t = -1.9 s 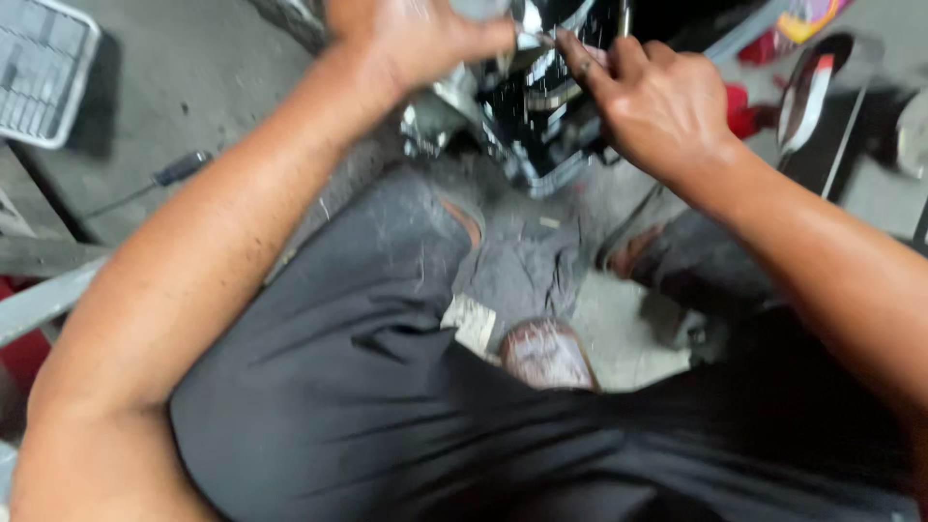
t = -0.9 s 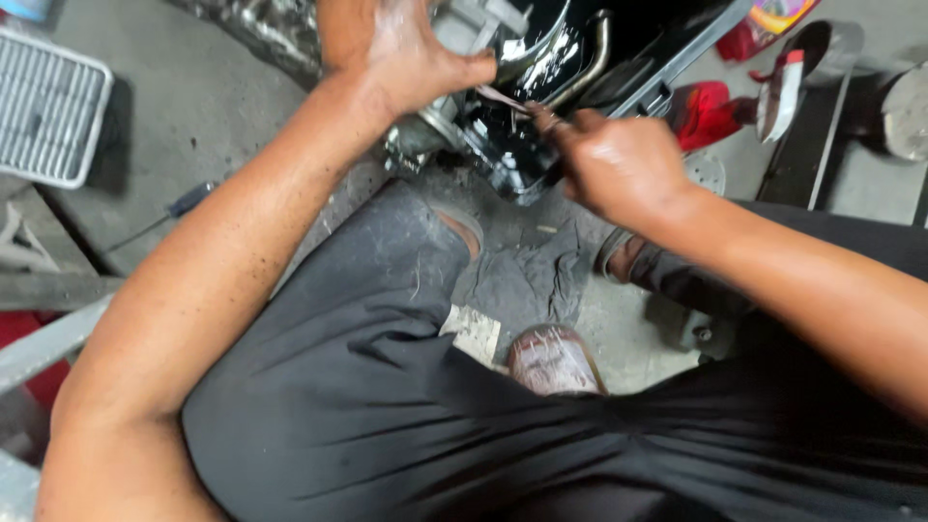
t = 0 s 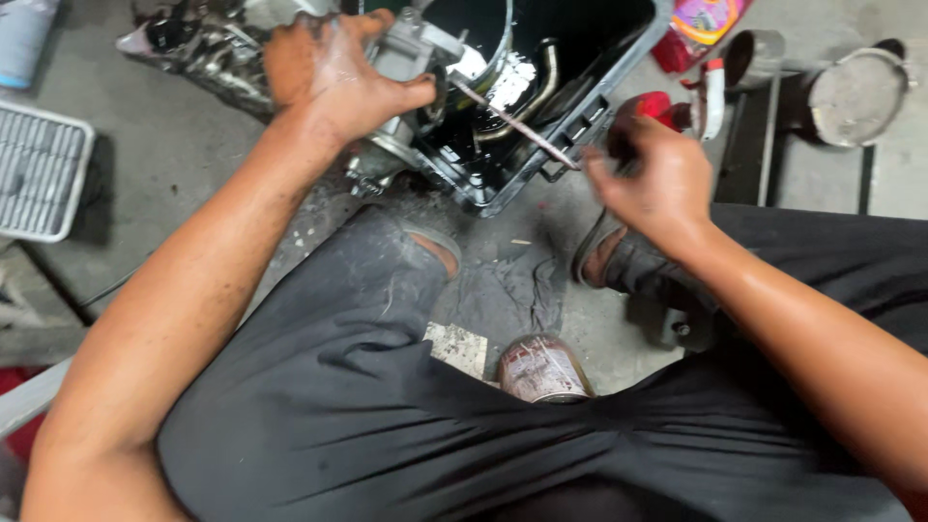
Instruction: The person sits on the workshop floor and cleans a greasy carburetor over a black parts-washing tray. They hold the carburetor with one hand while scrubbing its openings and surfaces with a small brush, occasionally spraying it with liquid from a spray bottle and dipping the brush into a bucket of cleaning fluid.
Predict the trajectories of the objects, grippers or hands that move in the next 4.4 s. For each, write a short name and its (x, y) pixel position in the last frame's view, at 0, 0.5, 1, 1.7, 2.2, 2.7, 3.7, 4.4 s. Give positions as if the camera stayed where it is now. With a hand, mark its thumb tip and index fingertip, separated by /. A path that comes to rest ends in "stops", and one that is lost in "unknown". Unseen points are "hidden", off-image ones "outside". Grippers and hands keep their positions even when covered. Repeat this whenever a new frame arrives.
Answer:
metal carburetor: (400, 94) (387, 97) (375, 101) (357, 111) (356, 109) (366, 109) (468, 92) (461, 86)
red spray bottle with dirty white trigger: (674, 113) (670, 116) (677, 153) (533, 202) (533, 204) (542, 205) (707, 218) (719, 201)
left hand: (424, 96)/(378, 27) (427, 88)/(377, 24) (436, 64)/(387, 3) (440, 69)/(409, 32) (444, 67)/(413, 30) (438, 73)/(397, 6) (410, 171)/(354, 59) (394, 195)/(349, 68)
right hand: (594, 156)/(612, 139) (664, 98)/(692, 77) (650, 134)/(630, 98) (468, 132)/(486, 129) (470, 137)/(492, 143) (489, 141)/(512, 153) (607, 168)/(616, 136) (618, 159)/(628, 138)

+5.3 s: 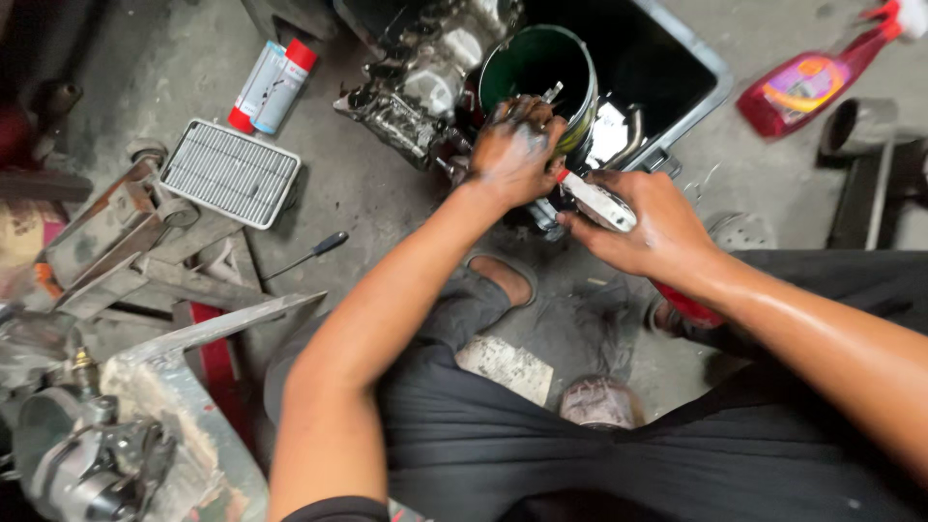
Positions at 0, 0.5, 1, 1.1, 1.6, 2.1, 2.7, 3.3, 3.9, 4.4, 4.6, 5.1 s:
red spray bottle with dirty white trigger: (645, 254) (664, 237) (656, 235) (662, 240) (658, 240) (652, 245) (641, 232) (659, 230) (649, 225) (653, 226) (661, 219) (672, 230)
left hand: (559, 164)/(554, 131) (572, 134)/(585, 112) (529, 69)/(577, 106) (536, 74)/(583, 90) (527, 56)/(601, 57) (514, 57)/(602, 48) (552, 64)/(604, 71) (521, 62)/(584, 58) (531, 83)/(606, 80) (561, 89)/(621, 90) (582, 97)/(604, 83) (557, 79)/(613, 90)
right hand: (568, 224)/(578, 204) (588, 202)/(605, 186) (586, 205)/(600, 186) (587, 207)/(600, 187) (592, 213)/(608, 198) (585, 222)/(594, 198) (571, 211)/(588, 192) (590, 201)/(606, 174) (582, 202)/(600, 183) (589, 198)/(607, 182) (600, 195)/(616, 175) (608, 202)/(620, 182)

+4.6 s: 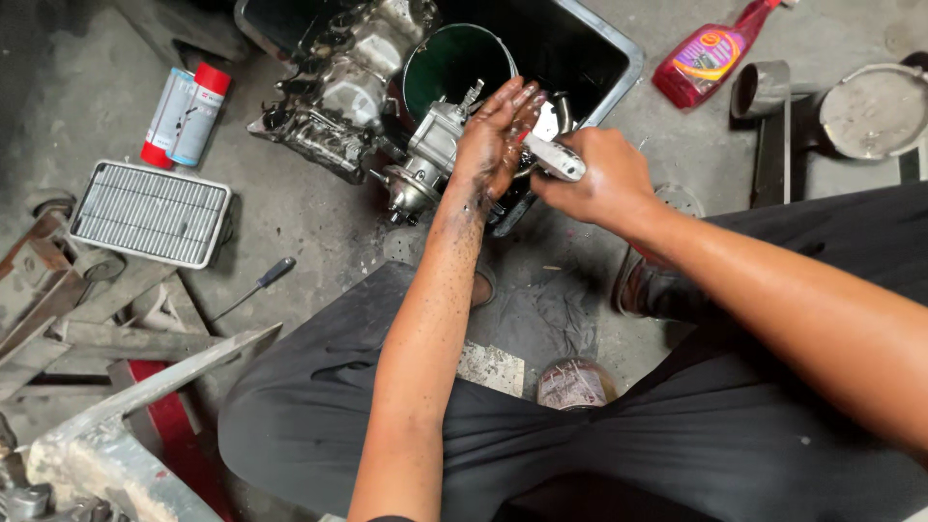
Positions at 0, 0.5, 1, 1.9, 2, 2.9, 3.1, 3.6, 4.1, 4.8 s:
red spray bottle with dirty white trigger: (597, 200) (610, 210) (603, 209) (619, 210) (616, 212) (619, 203) (625, 206) (621, 200) (616, 209) (606, 208)
left hand: (506, 91)/(525, 75) (479, 75)/(535, 80) (514, 78)/(536, 93) (515, 82)/(527, 94) (519, 86)/(532, 84) (563, 141)/(548, 89) (554, 158)/(545, 95) (543, 149)/(545, 98) (490, 75)/(537, 65) (494, 135)/(493, 87)
right hand: (537, 186)/(549, 164) (546, 191)/(554, 170) (539, 195)/(546, 168) (549, 189)/(563, 163) (551, 189)/(568, 174) (558, 189)/(577, 172) (557, 186)/(572, 168) (553, 183)/(570, 165) (547, 193)/(563, 171) (541, 184)/(551, 148)

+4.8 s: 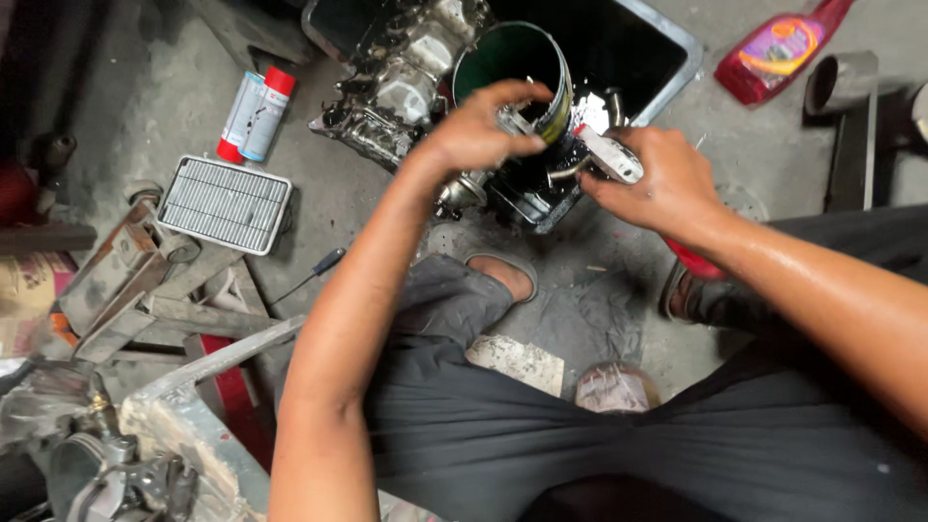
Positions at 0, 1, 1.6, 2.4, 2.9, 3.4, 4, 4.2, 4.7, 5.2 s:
metal carburetor: (476, 162) (480, 146) (487, 149) (466, 135) (461, 127) (489, 124) (496, 124) (494, 124) (488, 123) (481, 121)
red spray bottle with dirty white trigger: (655, 207) (664, 197) (647, 216) (660, 220) (640, 221) (629, 221) (592, 213) (587, 205) (680, 178) (719, 163)
left hand: (541, 132)/(543, 84) (483, 191)/(442, 121) (477, 213)/(448, 147) (470, 111)/(461, 107) (493, 72)/(480, 78) (530, 72)/(511, 78) (538, 63)/(526, 72) (542, 60)/(529, 71) (520, 51)/(490, 68) (509, 47)/(471, 58)
right hand: (587, 181)/(600, 145) (589, 177)/(601, 150) (582, 195)/(591, 158) (606, 205)/(611, 175) (590, 215)/(595, 181) (582, 211)/(590, 191) (554, 192)/(570, 175) (549, 191)/(567, 175) (676, 135)/(700, 132) (720, 152)/(748, 145)

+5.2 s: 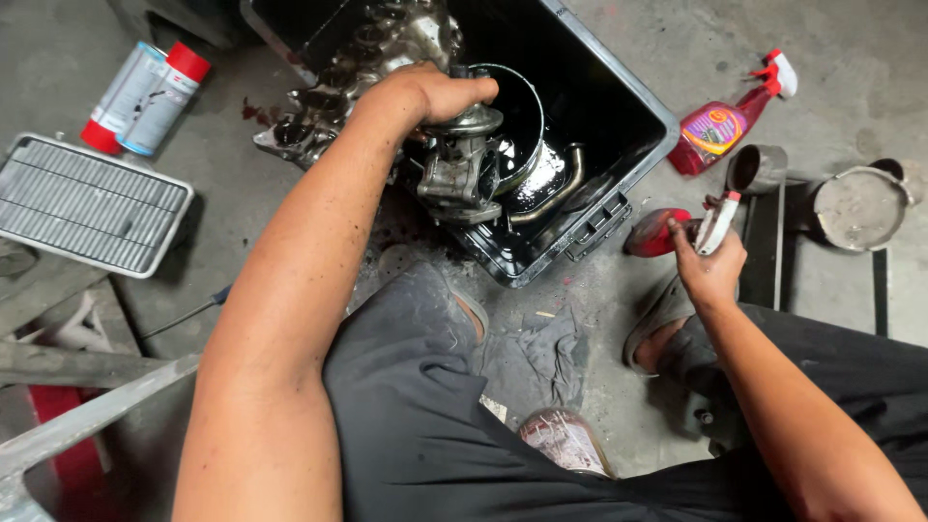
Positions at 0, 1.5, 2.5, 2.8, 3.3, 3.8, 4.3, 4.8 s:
metal carburetor: (460, 160) (432, 184) (463, 163) (471, 172) (470, 182) (471, 180) (476, 184) (478, 187)
pink toothbrush: hidden hidden (563, 195) (584, 198) (548, 212) (530, 213) stops
red spray bottle with dirty white trigger: (679, 232) (702, 225) stops
left hand: (494, 87)/(443, 88) (446, 116)/(403, 146) (489, 89)/(449, 98) (506, 101)/(459, 89) (524, 123)/(473, 96) (518, 107)/(489, 102) (526, 105)/(501, 113) unknown
right hand: (669, 218)/(691, 215) (483, 175)/(478, 164) (604, 211)/(588, 194) (625, 213)/(612, 186) (579, 237)/(573, 222) (568, 262)/(541, 209) (574, 258)/(546, 205) (582, 247)/(550, 203)

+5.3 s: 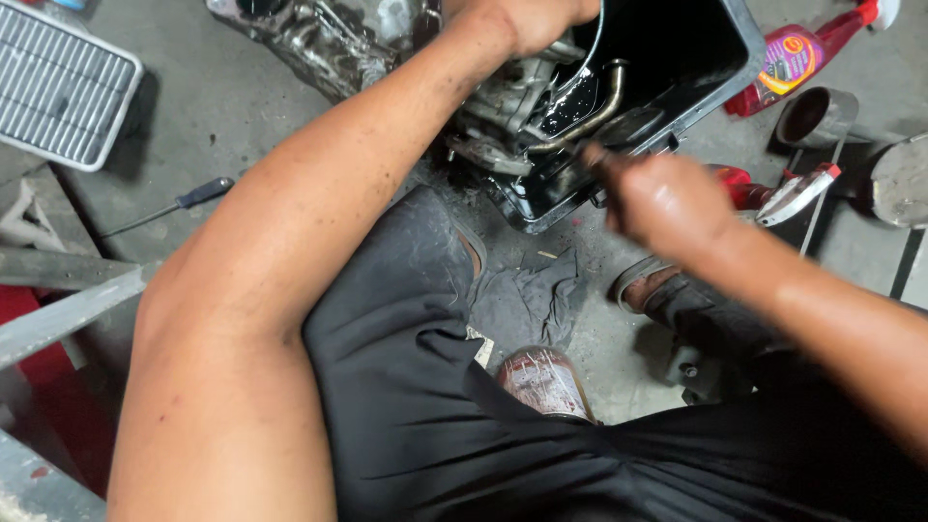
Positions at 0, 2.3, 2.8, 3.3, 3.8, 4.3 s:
metal carburetor: (497, 107) hidden hidden (510, 108) stops
pink toothbrush: (568, 148) (558, 140) (563, 127) (585, 128) (582, 158) (576, 168)
right hand: (619, 202)/(588, 137) (617, 177)/(586, 126) (602, 183)/(578, 118) (618, 190)/(599, 148) (614, 185)/(594, 155) (616, 195)/(592, 163)

